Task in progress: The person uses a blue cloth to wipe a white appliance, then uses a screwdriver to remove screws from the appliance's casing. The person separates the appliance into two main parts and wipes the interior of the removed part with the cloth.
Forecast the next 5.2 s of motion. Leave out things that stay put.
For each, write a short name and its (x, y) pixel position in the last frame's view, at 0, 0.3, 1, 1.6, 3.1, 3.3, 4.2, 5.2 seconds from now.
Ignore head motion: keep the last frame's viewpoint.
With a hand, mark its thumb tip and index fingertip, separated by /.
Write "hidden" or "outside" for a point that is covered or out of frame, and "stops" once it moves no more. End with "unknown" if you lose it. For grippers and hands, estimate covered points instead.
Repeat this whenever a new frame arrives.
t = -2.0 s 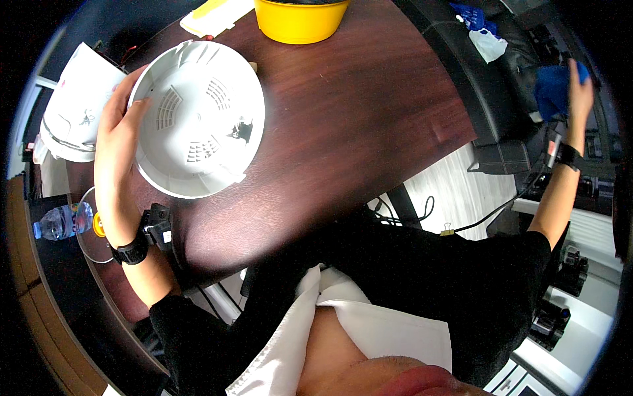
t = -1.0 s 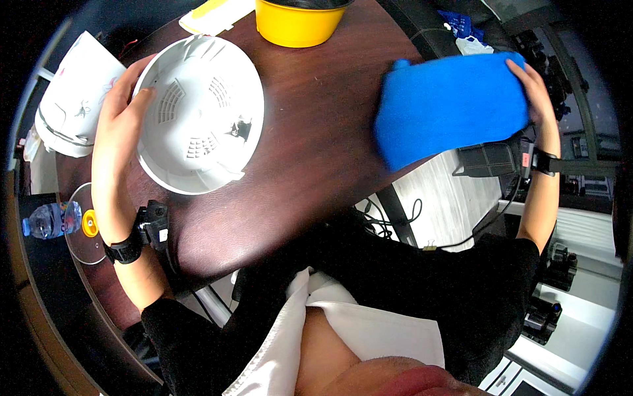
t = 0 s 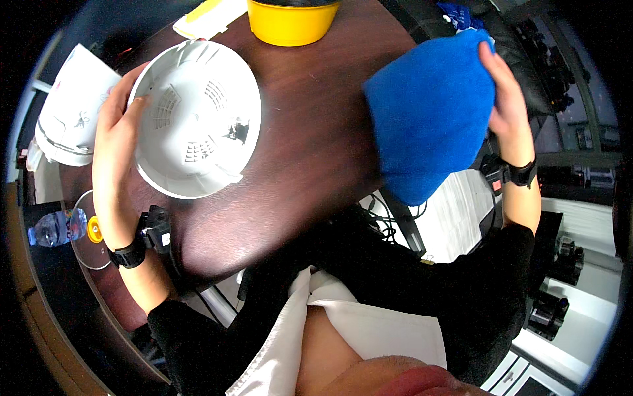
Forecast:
white round appliance base: (196, 119) (195, 120) (197, 118) (197, 119) (203, 116) (203, 121) (226, 112) (180, 104)
blue cloth: (430, 114) (410, 88) (413, 104) (414, 105) (423, 80) (366, 52) (304, 98) (247, 115)
left hand: (143, 95)/(151, 67) (142, 97)/(151, 69) (142, 95)/(150, 68) (144, 95)/(152, 69) (154, 98)/(161, 65) (158, 98)/(165, 60) (202, 120)/(172, 64) (137, 117)/(136, 73)
right hand: (486, 50)/(460, 51) (513, 35)/(482, 30) (400, 104)/(400, 86) (434, 127)/(443, 118) (421, 63)/(417, 43) (374, 44)/(366, 17) (285, 112)/(260, 95) (206, 99)/(197, 78)

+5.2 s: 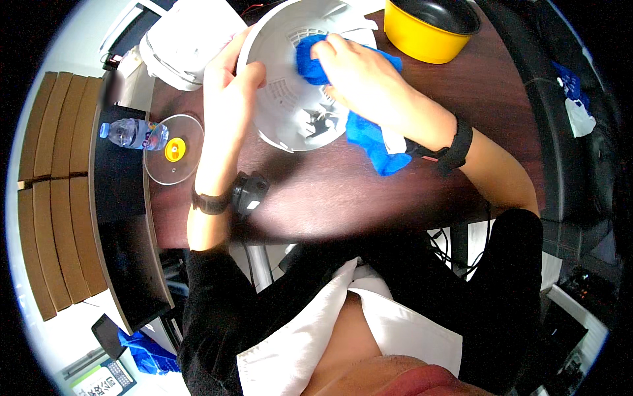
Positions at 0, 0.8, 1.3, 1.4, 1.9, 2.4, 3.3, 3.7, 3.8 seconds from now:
white round appliance base: (305, 75) (324, 75) (321, 78) (311, 85) (314, 70) (275, 90) (277, 75) (269, 75) (268, 76)
blue cloth: (361, 109) (345, 112) (342, 117) (351, 121) (369, 129) (329, 124) (325, 105) (331, 134) (335, 142)
left hand: (260, 71)/(267, 31) (278, 65)/(289, 36) (277, 66)/(293, 48) (272, 68)/(288, 48) (293, 74)/(269, 43) (249, 65)/(257, 37) (235, 74)/(242, 25) (220, 81)/(223, 31) (219, 78)/(220, 32)
right hand: (328, 79)/(325, 58) (307, 108)/(298, 97) (315, 115)/(299, 93) (322, 110)/(308, 91) (342, 97)/(332, 76) (302, 77)/(303, 45) (311, 61)/(314, 33) (308, 106)/(308, 86) (301, 125)/(296, 109)

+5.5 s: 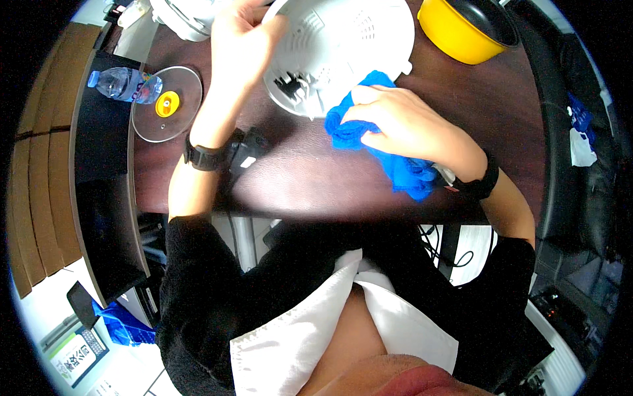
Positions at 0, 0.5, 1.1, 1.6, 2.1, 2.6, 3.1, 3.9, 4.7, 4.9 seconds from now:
white round appliance base: (336, 48) (318, 19) (314, 15) (344, 35) (342, 45) (343, 46) (355, 47) (358, 45) (357, 46) (352, 47)
blue cloth: (381, 137) (412, 86) (466, 107) (432, 74) (417, 85) (420, 94) (424, 103) (484, 103) (447, 96) (429, 99)
left hand: (283, 19)/outside (248, 15)/(249, 4) (233, 15)/(238, 6) (288, 25)/(290, 8) (301, 29)/(301, 9) (300, 31)/(306, 9) (311, 28)/(316, 8) (317, 35)/(321, 8) stops
right hand: (362, 135)/(354, 121) (419, 66)/(408, 42) (488, 78)/(501, 58) (441, 97)/(429, 65) (359, 105)/(347, 86) (374, 102)/(358, 85) (388, 105)/(365, 92) (470, 127)/(460, 104) (389, 80)/(395, 66) (371, 90)/(368, 71)

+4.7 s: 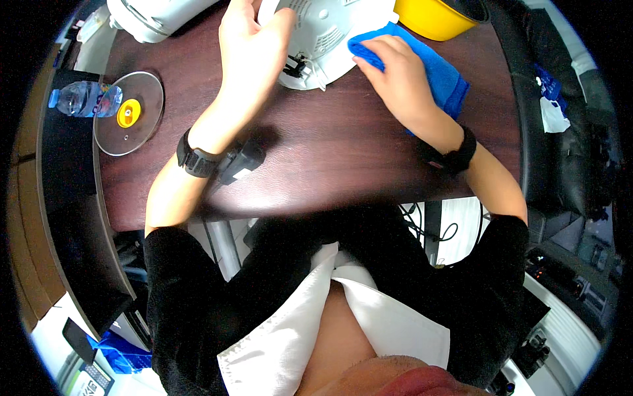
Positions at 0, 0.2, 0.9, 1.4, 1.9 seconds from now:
white round appliance base: (324, 26) (320, 27) (320, 31) (312, 23) (294, 46)
blue cloth: (420, 71) (401, 76) (393, 82) (418, 84) (497, 96)
left hand: (282, 15)/outside (281, 18)/outside (287, 20)/outside (249, 22)/outside (226, 40)/(237, 27)
right hand: (358, 59)/(363, 45) (340, 72)/(335, 52) (328, 88)/(320, 71) (394, 88)/(373, 72) (539, 106)/(529, 78)

